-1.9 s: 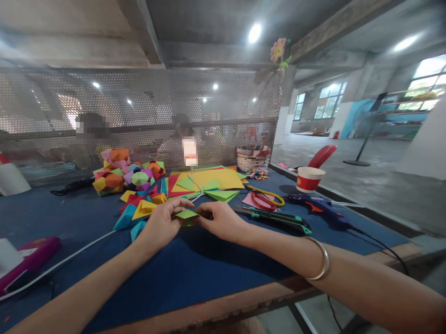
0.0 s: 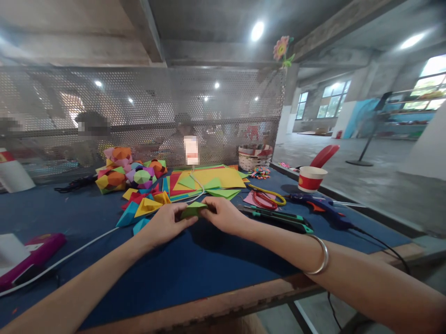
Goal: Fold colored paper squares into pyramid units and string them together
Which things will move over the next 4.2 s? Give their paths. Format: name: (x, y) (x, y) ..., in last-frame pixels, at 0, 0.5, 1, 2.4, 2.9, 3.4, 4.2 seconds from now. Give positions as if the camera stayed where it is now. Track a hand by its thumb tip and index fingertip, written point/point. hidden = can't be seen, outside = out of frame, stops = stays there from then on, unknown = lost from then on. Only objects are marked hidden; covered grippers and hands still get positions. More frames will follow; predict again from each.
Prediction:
green folded paper pyramid unit: (193, 211) (192, 207) (197, 208) (151, 191) (149, 198) stops
green paper square: (224, 194) (224, 194) (224, 194) (224, 194) (221, 195) (219, 184) (188, 213)
left hand: (198, 217)/(193, 218) (200, 212)/(197, 210) (201, 214)/(199, 211) (145, 194)/(139, 194) (142, 181)/(139, 181) (174, 195)/(170, 198) (190, 211)/(193, 197)
right hand: (197, 212)/(201, 216) (193, 215)/(193, 216) (196, 214)/(196, 218) (215, 179)/(217, 175) (221, 190)/(221, 184) (218, 179)/(219, 173) (201, 198)/(211, 210)

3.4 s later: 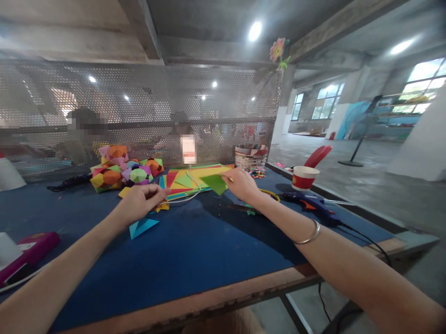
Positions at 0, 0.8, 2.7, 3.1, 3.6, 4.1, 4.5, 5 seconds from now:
green paper square: (215, 183) (185, 210) (184, 223) (184, 227) (182, 225) (185, 225) (189, 221) (189, 222)
left hand: (171, 193)/(167, 196) (187, 209)/(190, 195) (189, 206)/(187, 217) (199, 214)/(197, 223) (195, 209)/(196, 218) unknown
right hand: (215, 178)/(216, 172) (198, 196)/(207, 208) (185, 215)/(199, 218) (188, 215)/(200, 215) (186, 212)/(198, 218) (188, 209)/(190, 211) (190, 208)/(190, 210) (191, 207)/(186, 209)

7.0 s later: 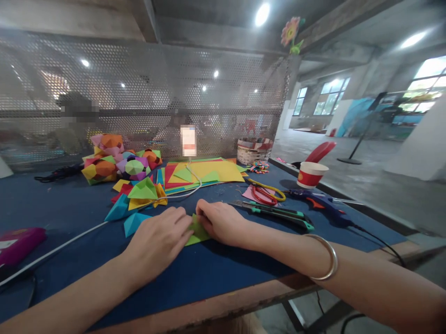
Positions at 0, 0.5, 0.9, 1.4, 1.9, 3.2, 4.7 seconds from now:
green paper square: (197, 231) (198, 228) (195, 227) (202, 227) (206, 228) (188, 238) (189, 237)
left hand: (185, 229)/(190, 232) (177, 242)/(204, 244) (175, 246)/(199, 252) (171, 249)/(203, 245) (171, 249)/(204, 246) (130, 269)/(173, 255) (138, 257)/(172, 260)
right hand: (201, 219)/(197, 217) (199, 216)/(199, 218) (203, 223)/(199, 218) (211, 228)/(212, 220) (232, 222)/(224, 220) (192, 223)/(190, 223) (191, 226)/(190, 222)

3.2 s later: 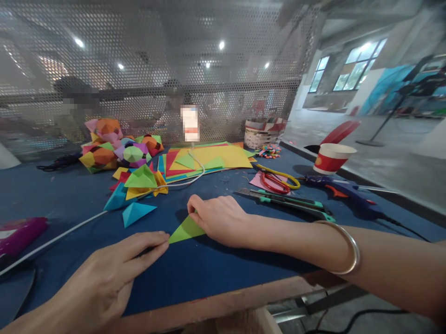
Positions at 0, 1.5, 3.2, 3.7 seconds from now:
green paper square: (188, 229) (189, 229) (185, 226) (181, 221)
left hand: (126, 262)/(172, 248) (132, 253)/(170, 255) (191, 189)/(190, 190) (191, 195)/(188, 205)
right hand: (192, 213)/(191, 213) (192, 217)/(192, 212) (192, 209)/(195, 211) (203, 225)/(201, 241)

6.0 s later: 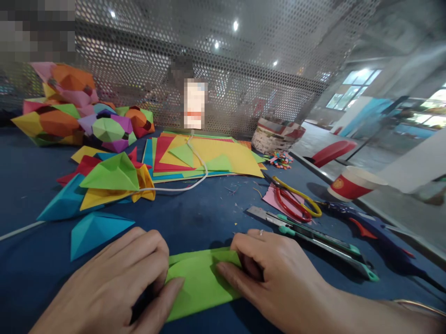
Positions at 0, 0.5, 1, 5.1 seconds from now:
right hand: (222, 263)/(249, 277) (222, 259)/(243, 274) (222, 259)/(244, 272) (266, 318)/(227, 333)

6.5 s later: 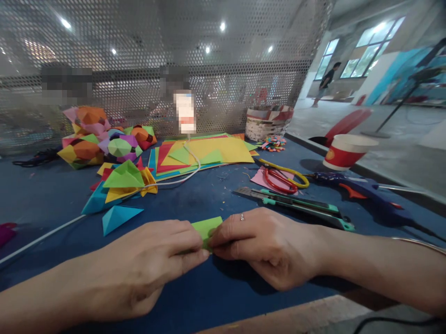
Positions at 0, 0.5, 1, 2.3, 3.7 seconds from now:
green paper square: (206, 231) (212, 233) (192, 241) (190, 236) (207, 275)
left hand: (170, 261)/(211, 265) (174, 261)/(218, 265) (177, 206)/(193, 207) unknown
right hand: (241, 252)/(216, 269) (243, 241)/(233, 260) (203, 244)/(199, 215) (217, 213)/(213, 223) (232, 223)/(213, 245)

